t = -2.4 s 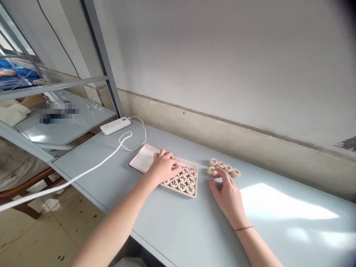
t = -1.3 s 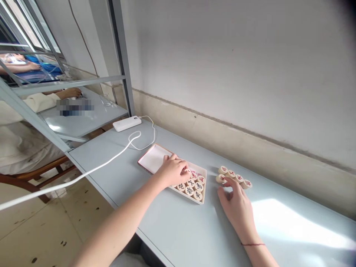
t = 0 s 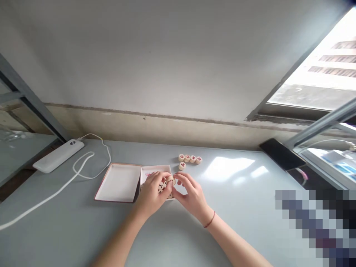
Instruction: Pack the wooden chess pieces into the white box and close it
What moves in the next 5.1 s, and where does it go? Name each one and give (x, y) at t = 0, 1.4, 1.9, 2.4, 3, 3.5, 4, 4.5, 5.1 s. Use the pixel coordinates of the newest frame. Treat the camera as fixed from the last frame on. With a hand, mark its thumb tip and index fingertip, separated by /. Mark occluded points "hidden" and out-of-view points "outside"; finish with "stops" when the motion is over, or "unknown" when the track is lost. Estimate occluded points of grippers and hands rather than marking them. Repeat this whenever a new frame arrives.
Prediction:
wooden chess piece, red character: (170, 180) (191, 166) stops
wooden chess piece, red character: hidden hidden hidden hidden hidden (163, 177) (168, 178) (170, 178) (199, 166)
wooden chess piece, red character: hidden hidden hidden hidden hidden hidden (166, 182) (169, 183) (166, 174)
left hand: (170, 181)/(172, 180) (161, 173)/(162, 168) (166, 176)/(168, 175) (158, 177)/(159, 177) (160, 178)/(159, 181) (164, 176)/(162, 178) (166, 178)/(167, 178) (169, 180)/(169, 179) (165, 175)/(165, 174)
right hand: (175, 186)/(172, 179) (193, 169)/(193, 168) (191, 169)/(190, 166) (173, 187)/(173, 174) (163, 195)/(163, 178) (171, 190)/(166, 180) (172, 189)/(166, 187) (174, 188)/(171, 186) (197, 167)/(195, 162)

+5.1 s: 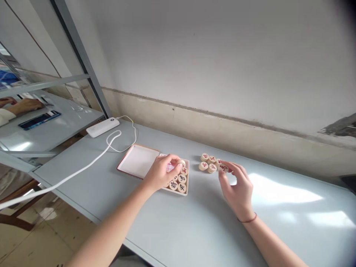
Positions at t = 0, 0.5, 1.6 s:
wooden chess piece, red character: (182, 164) (181, 161) (218, 165)
left hand: (181, 164)/(181, 164) (179, 163)/(179, 163) (185, 174)/(191, 174)
right hand: (221, 169)/(219, 162) (218, 172)/(220, 174) (219, 172)/(217, 171)

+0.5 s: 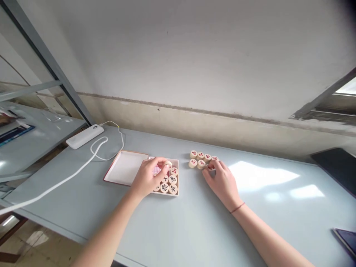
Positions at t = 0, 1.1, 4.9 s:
wooden chess piece, red character: (168, 165) (207, 163) (210, 165)
left hand: (167, 166)/(168, 166) (174, 177)/(180, 176) (173, 170)/(173, 167)

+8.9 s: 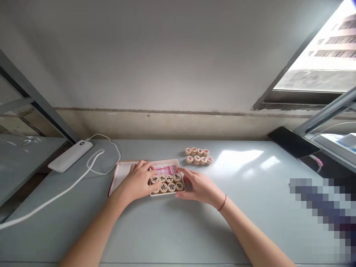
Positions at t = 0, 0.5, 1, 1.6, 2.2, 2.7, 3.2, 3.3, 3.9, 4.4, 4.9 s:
wooden chess piece, black character: (155, 179) (155, 178) (184, 172) (184, 176) (187, 173) (187, 173) (189, 170) stops
wooden chess piece, black character: hidden hidden (167, 173) (175, 178) (192, 168) (190, 171) (190, 167) stops
wooden chess piece, black character: (162, 179) (162, 179) (162, 179) (162, 179) (162, 179) (162, 179) (162, 179) (162, 179) (162, 179) (190, 166) (195, 171)
left hand: (158, 180)/(158, 177) (156, 178)/(156, 180) (169, 174)/(169, 173) (175, 182)/(177, 172) (173, 180)/(174, 168) (163, 172)/(167, 170) (158, 175)/(163, 175) (160, 176)/(163, 177) (162, 179)/(161, 180) (171, 178)/(169, 177) (171, 178)/(172, 171)
right hand: (177, 194)/(177, 171) (178, 194)/(177, 171) (186, 174)/(188, 182) (184, 176)/(188, 184) (190, 167)/(193, 177) (188, 171)/(198, 179) (189, 169)/(197, 178) (185, 174)/(190, 176) (175, 194)/(177, 173) (191, 170)/(191, 174) (194, 167)/(202, 176)

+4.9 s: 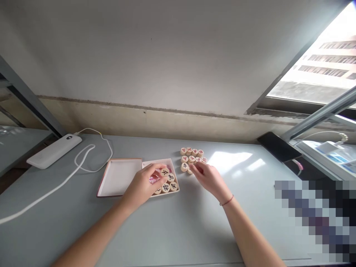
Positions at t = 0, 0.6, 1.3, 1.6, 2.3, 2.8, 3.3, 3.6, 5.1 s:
wooden chess piece, black character: (165, 172) (193, 168) stops
wooden chess piece, black character: (164, 179) (164, 179) (164, 179) (164, 179) (193, 163) (197, 169) stops
wooden chess piece, black character: hidden hidden hidden hidden (169, 175) (167, 174) (194, 165) (199, 167) (199, 164)
left hand: (166, 178)/(167, 170) (166, 180)/(170, 176) (166, 181)/(166, 173) (165, 180)/(163, 182) (168, 179)/(170, 176) (168, 178)/(170, 171) (176, 185)/(179, 173) (186, 174)/(186, 162) unknown
right hand: (189, 167)/(196, 176) (196, 166)/(200, 175) (189, 177)/(202, 185) (174, 193)/(173, 172) (192, 168)/(195, 174) (198, 168)/(207, 176) (192, 167)/(200, 177) (199, 164)/(206, 177) (195, 168)/(209, 176)

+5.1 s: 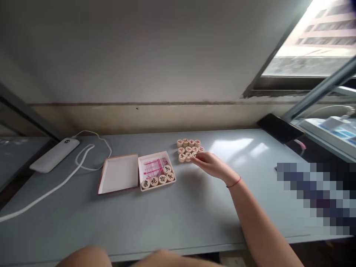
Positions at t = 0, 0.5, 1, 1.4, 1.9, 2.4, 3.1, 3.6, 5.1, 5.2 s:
wooden chess piece, black character: (167, 169) (167, 169) (167, 169) (167, 170) (168, 169) (200, 150) (201, 159) stops
wooden chess piece, black character: hidden hidden hidden hidden hidden (161, 162) (169, 172) (201, 155) stops
right hand: (190, 159)/(204, 165) (178, 169)/(191, 174) (170, 187)/(173, 168) (169, 183)/(171, 170) (169, 177)/(169, 168) (199, 151)/(200, 155) (172, 172)/(178, 179) (201, 153)/(209, 163) (171, 184)/(169, 175) (170, 184)/(169, 175)

